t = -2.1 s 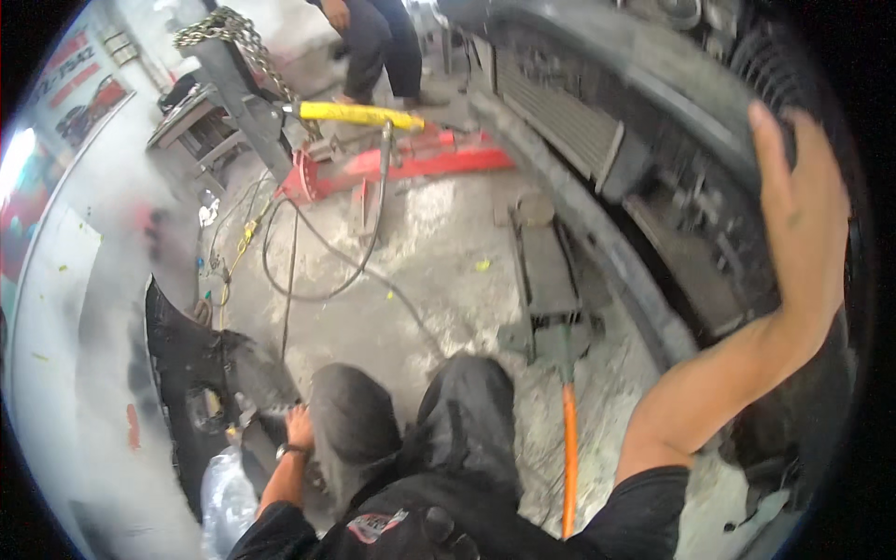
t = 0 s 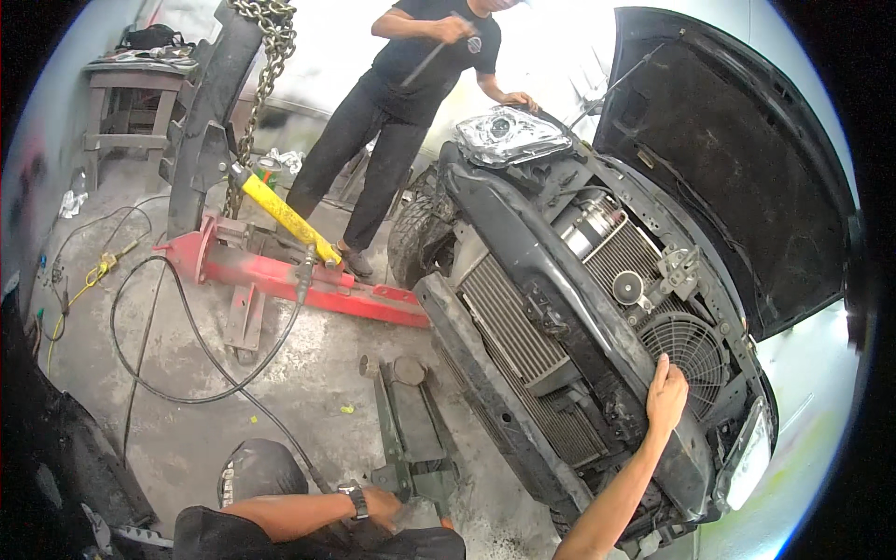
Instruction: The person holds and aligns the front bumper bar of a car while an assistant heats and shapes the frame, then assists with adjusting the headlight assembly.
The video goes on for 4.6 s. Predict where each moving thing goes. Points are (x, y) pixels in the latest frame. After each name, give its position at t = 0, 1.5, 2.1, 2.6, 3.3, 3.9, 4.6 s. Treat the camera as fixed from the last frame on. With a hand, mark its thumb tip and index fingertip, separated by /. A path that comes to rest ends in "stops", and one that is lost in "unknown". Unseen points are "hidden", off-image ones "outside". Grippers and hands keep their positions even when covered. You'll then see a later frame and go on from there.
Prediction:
left hand: (391, 529)/(389, 509) (377, 538)/(378, 520) (395, 544)/(389, 525) (398, 550)/(400, 529) (395, 550)/(395, 527) (391, 546)/(390, 529) (402, 553)/(401, 534)

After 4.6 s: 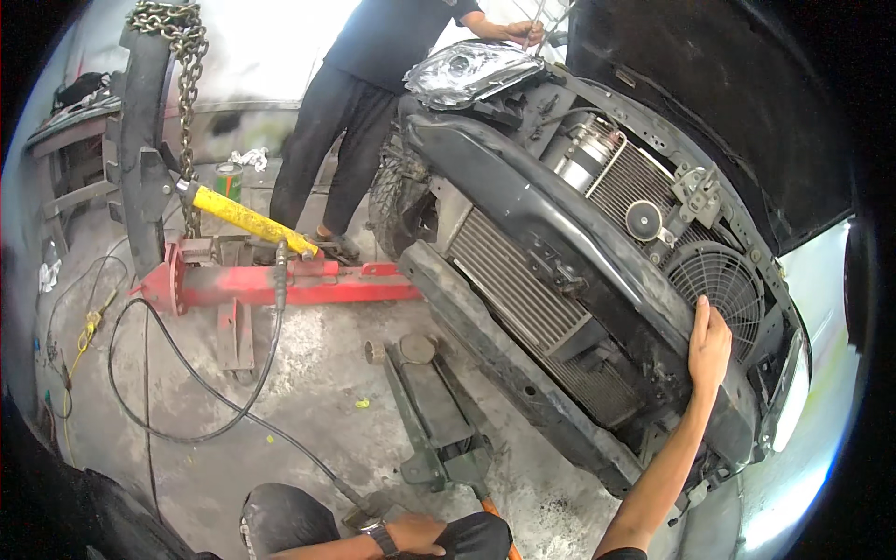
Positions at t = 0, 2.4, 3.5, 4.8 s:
black metal front bumper bar: (585, 241) (602, 265) (594, 282) (611, 294)
left hand: (443, 551)/(440, 530) (297, 470)/(284, 473) (252, 293)/(250, 303) (254, 280)/(247, 293)
right hand: (706, 295)/(702, 322) (693, 292)/(687, 299) (717, 334)/(724, 362) (728, 336)/(727, 366)

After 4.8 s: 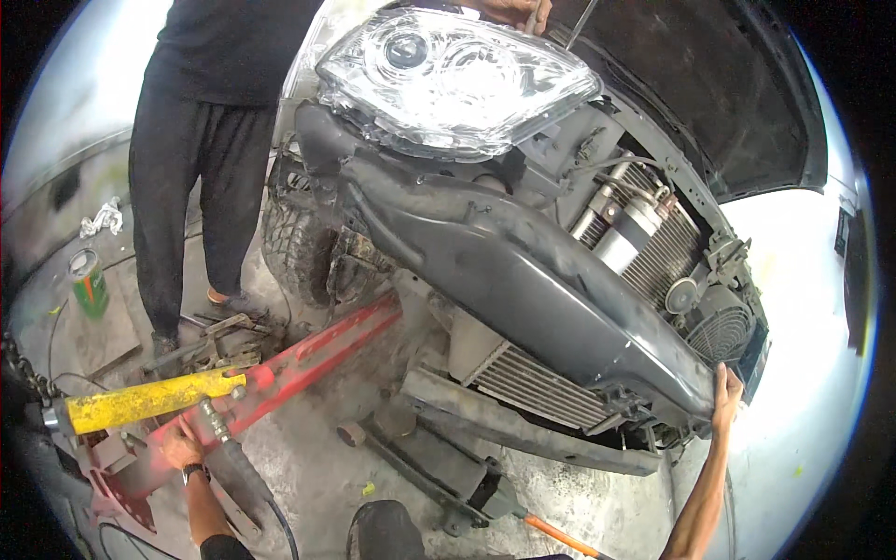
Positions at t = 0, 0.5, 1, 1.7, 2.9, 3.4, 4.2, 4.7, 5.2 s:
black metal front bumper bar: (602, 319) (590, 326) (607, 341) (638, 359) (647, 364) (635, 351) (629, 339) (619, 328) (624, 327)
left hand: (178, 416)/(180, 434) (188, 455)/(189, 463) (529, 256)/(529, 227) (492, 158)/(484, 130) (497, 137)/(490, 126) (624, 258)/(585, 239) (622, 262)/(580, 259) (639, 286)/(594, 270) (644, 293)/(597, 277)
right hand: (723, 360)/(722, 383) (714, 356)/(712, 379) (708, 354)/(703, 368) (710, 366)/(707, 371) stops

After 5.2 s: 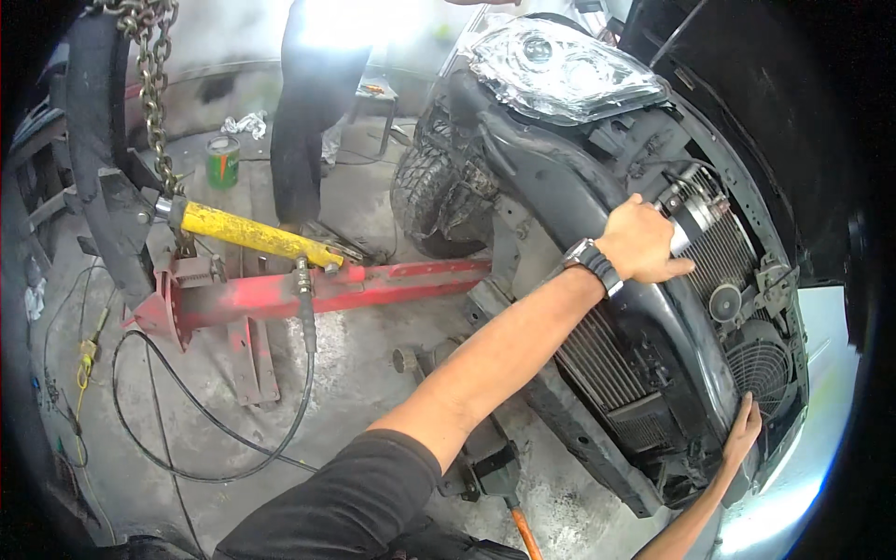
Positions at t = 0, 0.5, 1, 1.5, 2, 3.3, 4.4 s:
black metal front bumper bar: (669, 319) (665, 336) (674, 335) (673, 346) (694, 361) (684, 361) (678, 342)
left hand: (685, 270)/(648, 248) (711, 346)/(702, 313) (712, 352)/(697, 313) (706, 344)/(697, 306) (694, 314)/(683, 286) (690, 315)/(682, 285) (706, 336)/(689, 304)

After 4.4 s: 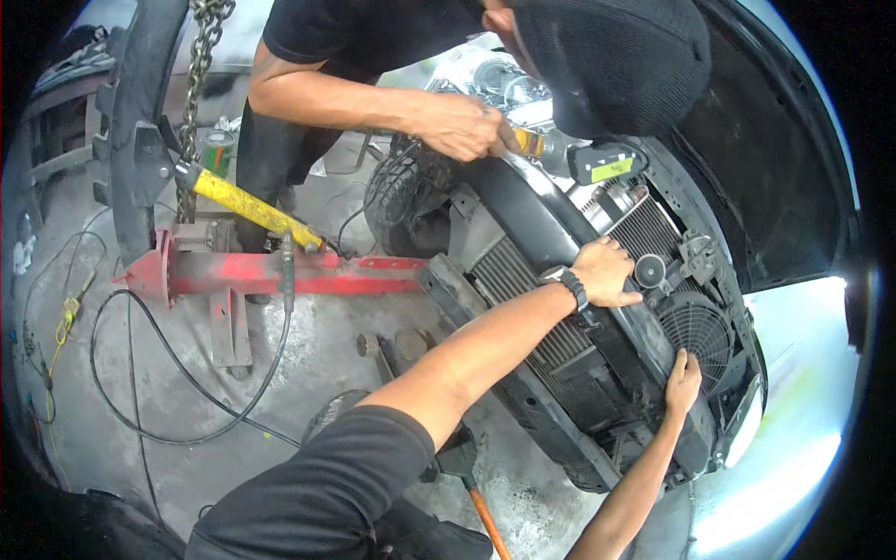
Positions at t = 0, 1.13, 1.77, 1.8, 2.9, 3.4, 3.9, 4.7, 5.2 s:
right hand: (685, 348)/(681, 360) (690, 359)/(683, 379) (686, 357)/(683, 375) (686, 357)/(683, 376) (686, 352)/(682, 374) (682, 348)/(676, 364) (679, 345)/(674, 361) stops

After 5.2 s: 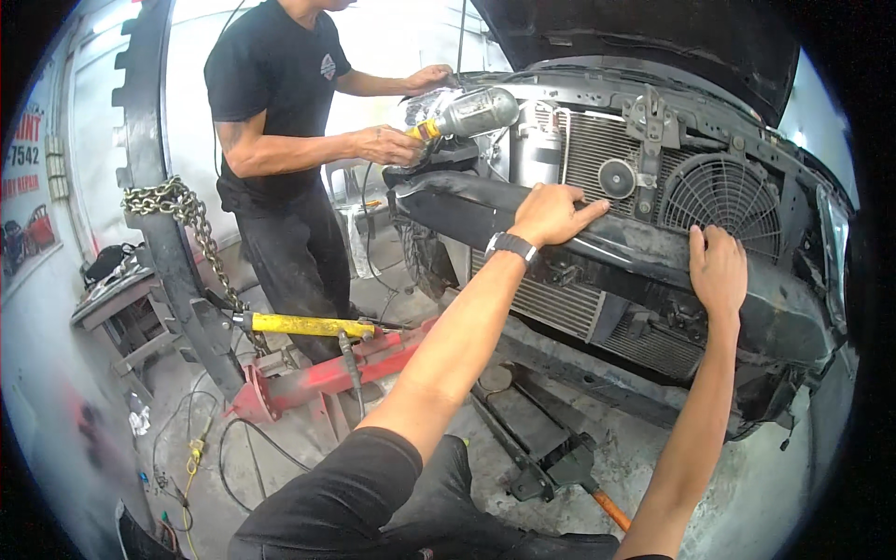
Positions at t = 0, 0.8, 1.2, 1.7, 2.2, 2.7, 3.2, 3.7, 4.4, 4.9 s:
left hand: (606, 206)/(574, 213) (607, 207)/(580, 208) (607, 205)/(578, 211) (606, 207)/(579, 211) (607, 206)/(575, 214) (604, 207)/(571, 213) (594, 199)/(564, 209) (592, 194)/(565, 204) stops

